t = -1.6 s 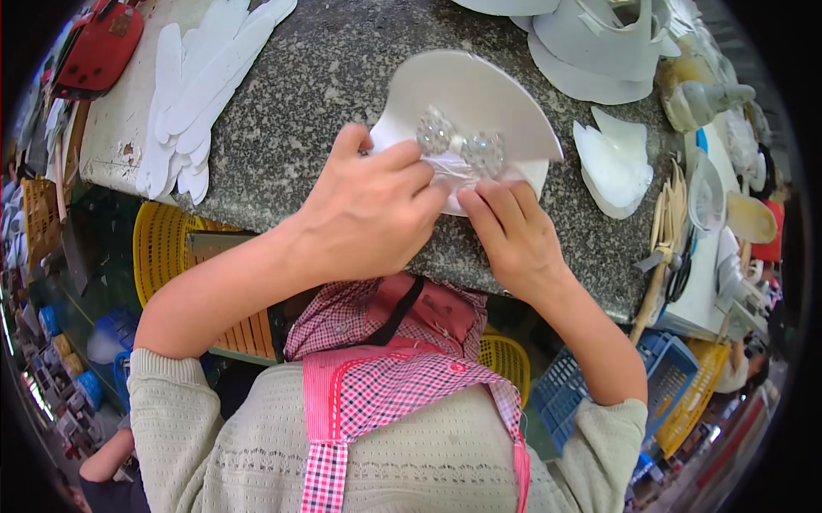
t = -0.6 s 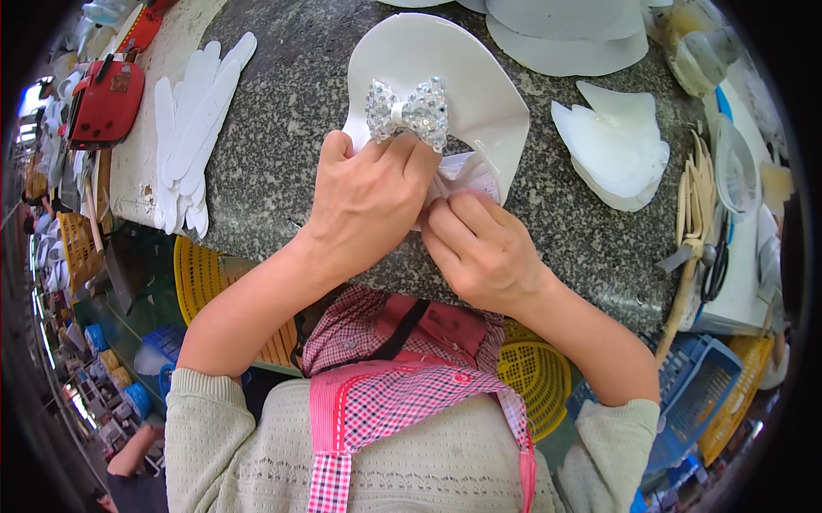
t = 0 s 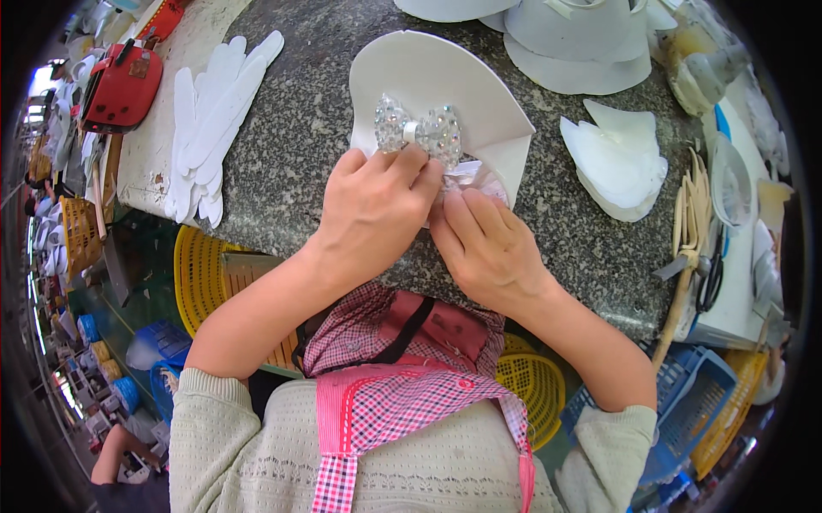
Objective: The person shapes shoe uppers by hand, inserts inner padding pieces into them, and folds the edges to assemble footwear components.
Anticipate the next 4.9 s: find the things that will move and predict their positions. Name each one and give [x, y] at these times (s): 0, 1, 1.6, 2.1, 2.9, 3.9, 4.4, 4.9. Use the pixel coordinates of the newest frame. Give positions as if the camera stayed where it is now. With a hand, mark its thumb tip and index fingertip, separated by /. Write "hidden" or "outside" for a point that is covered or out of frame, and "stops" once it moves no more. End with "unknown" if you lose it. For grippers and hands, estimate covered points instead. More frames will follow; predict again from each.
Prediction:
white shoe upper with rhinestone bow: [439, 113] [412, 148] [439, 117] [438, 113] [443, 116] [428, 121] [495, 124] [496, 113]
left hand: [420, 190]/[440, 164] [385, 232]/[407, 199] [417, 186]/[426, 168] [397, 191]/[420, 167] [410, 174]/[423, 154] [392, 230]/[406, 200] [422, 238]/[431, 208] [452, 187]/[460, 179]
right hand: [449, 240]/[447, 217] [438, 241]/[434, 212] [445, 249]/[441, 222] [438, 243]/[436, 220] [442, 249]/[437, 226] [445, 234]/[435, 206] [492, 242]/[478, 206] [481, 242]/[473, 210]

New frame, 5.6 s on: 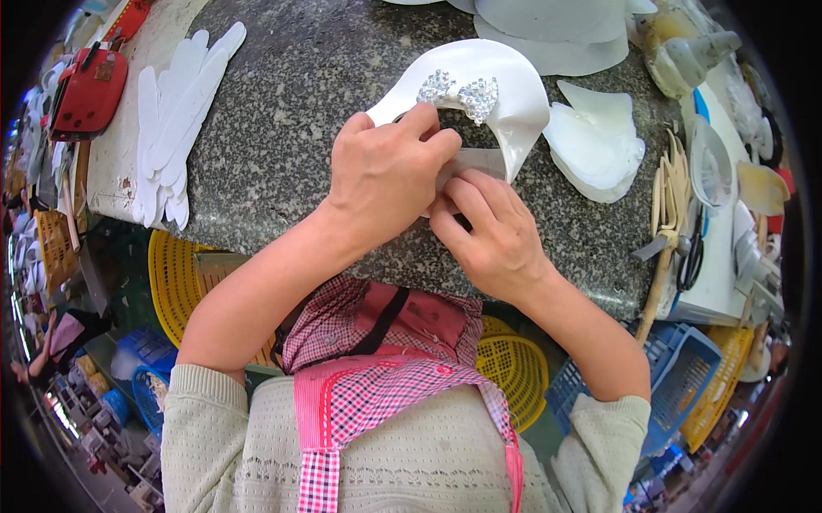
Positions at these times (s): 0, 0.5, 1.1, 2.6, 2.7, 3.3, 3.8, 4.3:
white shoe upper with rhinestone bow: [467, 103] [455, 109] [439, 104] [372, 169] [371, 170] [305, 133] [368, 120] [372, 110]
left hand: [439, 153]/[440, 149] [377, 215]/[411, 180] [385, 205]/[404, 159] [333, 219]/[351, 166] [327, 223]/[347, 173] [276, 242]/[296, 216] [348, 210]/[358, 178] [376, 164]/[367, 140]
right hand: [448, 231]/[440, 205] [453, 228]/[446, 185] [454, 206]/[438, 149] [419, 204]/[399, 175] [422, 208]/[403, 180] [400, 181]/[393, 169] [413, 201]/[395, 164] [384, 184]/[392, 155]

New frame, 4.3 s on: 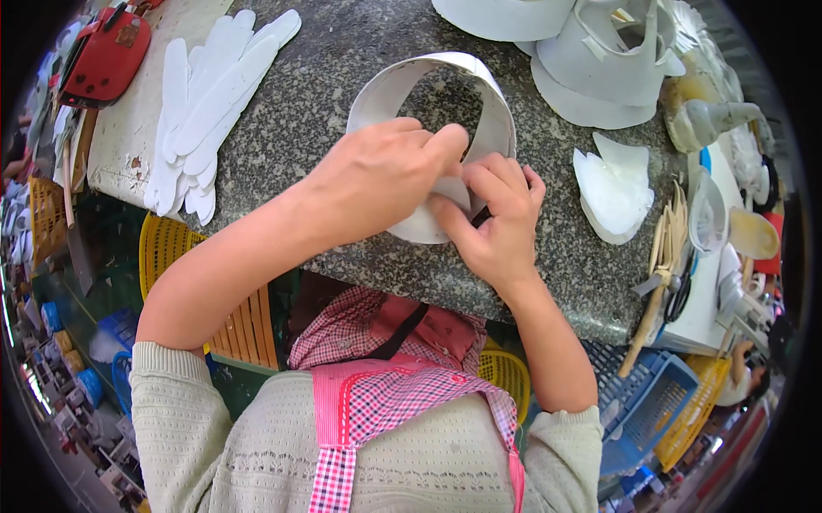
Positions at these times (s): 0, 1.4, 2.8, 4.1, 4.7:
white shoe upper with rhinestone bow: [434, 135] [412, 175] [409, 159] [408, 165] [405, 165]
left hand: [432, 188]/[429, 164] [381, 240]/[368, 243] [405, 222]/[412, 212] [395, 238]/[408, 213] [393, 261]/[405, 226]
right hand: [434, 208]/[444, 180] [448, 246]/[439, 222] [439, 280]/[432, 247] [438, 277]/[433, 248] [443, 198]/[446, 167]

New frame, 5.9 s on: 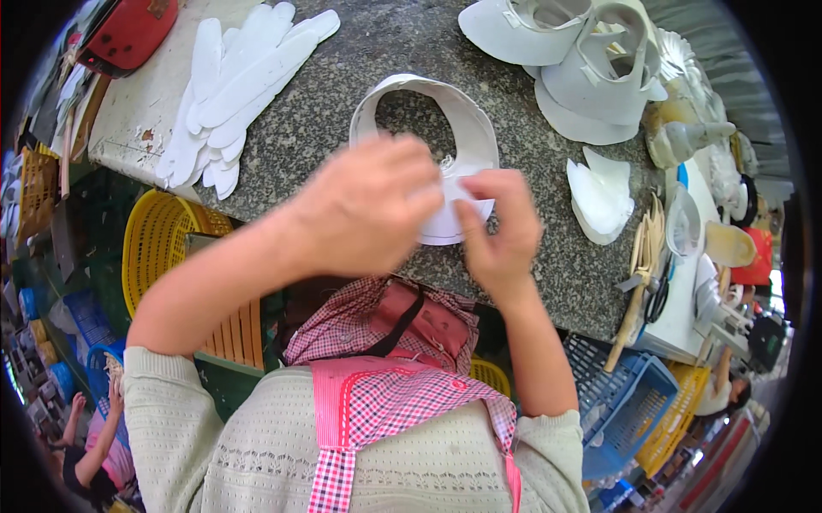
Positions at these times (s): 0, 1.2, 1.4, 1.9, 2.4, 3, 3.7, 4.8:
white shoe upper with rhinestone bow: [437, 154] [445, 120] [454, 124] [453, 119] [451, 114] [455, 126] [476, 112] [693, 235]
left hand: [410, 235]/[429, 190] [437, 203]/[454, 178] [438, 194]/[447, 179] [446, 162]/[439, 157] [448, 137]/[438, 138] [439, 194]/[450, 171] [462, 157]/[468, 130] [559, 124]/[549, 129]
right hand: [457, 197]/[472, 173] [488, 182]/[480, 169] [487, 183]/[483, 170] [474, 188]/[470, 170] [480, 183]/[477, 185] [493, 199]/[480, 170] [499, 154]/[508, 150] [685, 266]/[685, 258]

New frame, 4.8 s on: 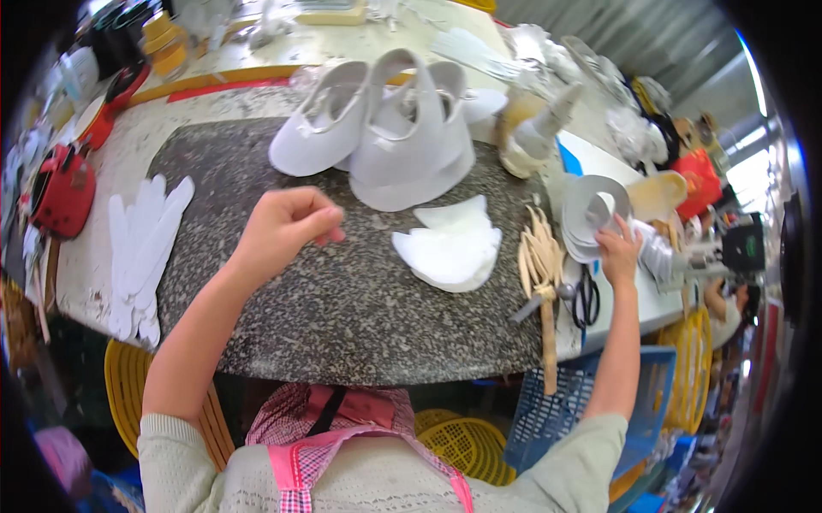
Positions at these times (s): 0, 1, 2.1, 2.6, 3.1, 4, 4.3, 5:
white shoe upper with lining outward: [319, 122] [216, 172] [285, 278] [275, 271] [275, 271] [275, 271] [275, 271] [276, 278]
stack of white shoe uppers: [411, 135] [304, 120] [399, 108] stops
white half-moon toe padding piece: hidden hidden hidden [453, 236] [462, 246] [530, 247] [350, 388] [298, 320]
left hand: [344, 219]/[344, 225] [210, 169]/[211, 183] [289, 296]/[282, 273] [414, 243]/[425, 236] [435, 262]/[427, 243] [392, 236]/[385, 216] [322, 394]/[322, 379] [263, 328]/[257, 303]
right hand: [603, 247]/[599, 241] [331, 159]/[305, 124] [450, 223]/[450, 200] [422, 256]/[441, 242] [450, 241]/[449, 261] [563, 269]/[557, 264] [384, 375]/[387, 376] [329, 311]/[337, 300]

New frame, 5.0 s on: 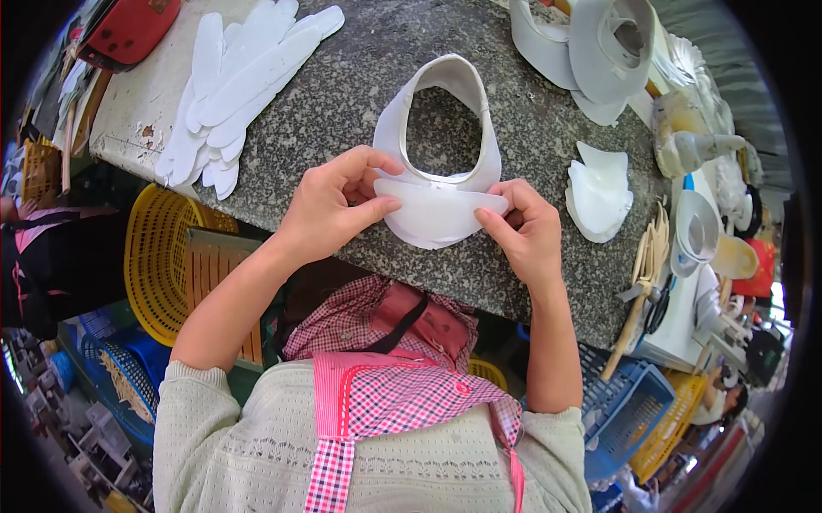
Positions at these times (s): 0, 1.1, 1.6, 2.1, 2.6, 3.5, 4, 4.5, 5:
white shoe upper with lining outward: [438, 151] [531, 285] [500, 136] [536, 183] [545, 185] [503, 176] [471, 171] [450, 172] [450, 172]
white half-moon toe padding piece: [439, 210] [522, 349] hidden hidden hidden hidden hidden hidden hidden
long white padding strip: hidden hidden hidden hidden hidden hidden [273, 54] [264, 74] [205, 33]
left hand: [392, 206]/[394, 173] [365, 210]/[384, 149] [436, 98]/[476, 61] [475, 217]/[529, 162] [500, 142]/[504, 138] [423, 228]/[419, 205] [279, 82]/[279, 48] [218, 128]/[224, 113] [247, 66]/[247, 59]
right hand: [478, 213]/[488, 204] [566, 299]/[554, 256] [513, 231]/[568, 215] [537, 192]/[535, 159] [520, 183]/[521, 163] [462, 256]/[463, 239] [475, 220]/[484, 192] [254, 194]/[229, 148] [258, 161]/[228, 107]

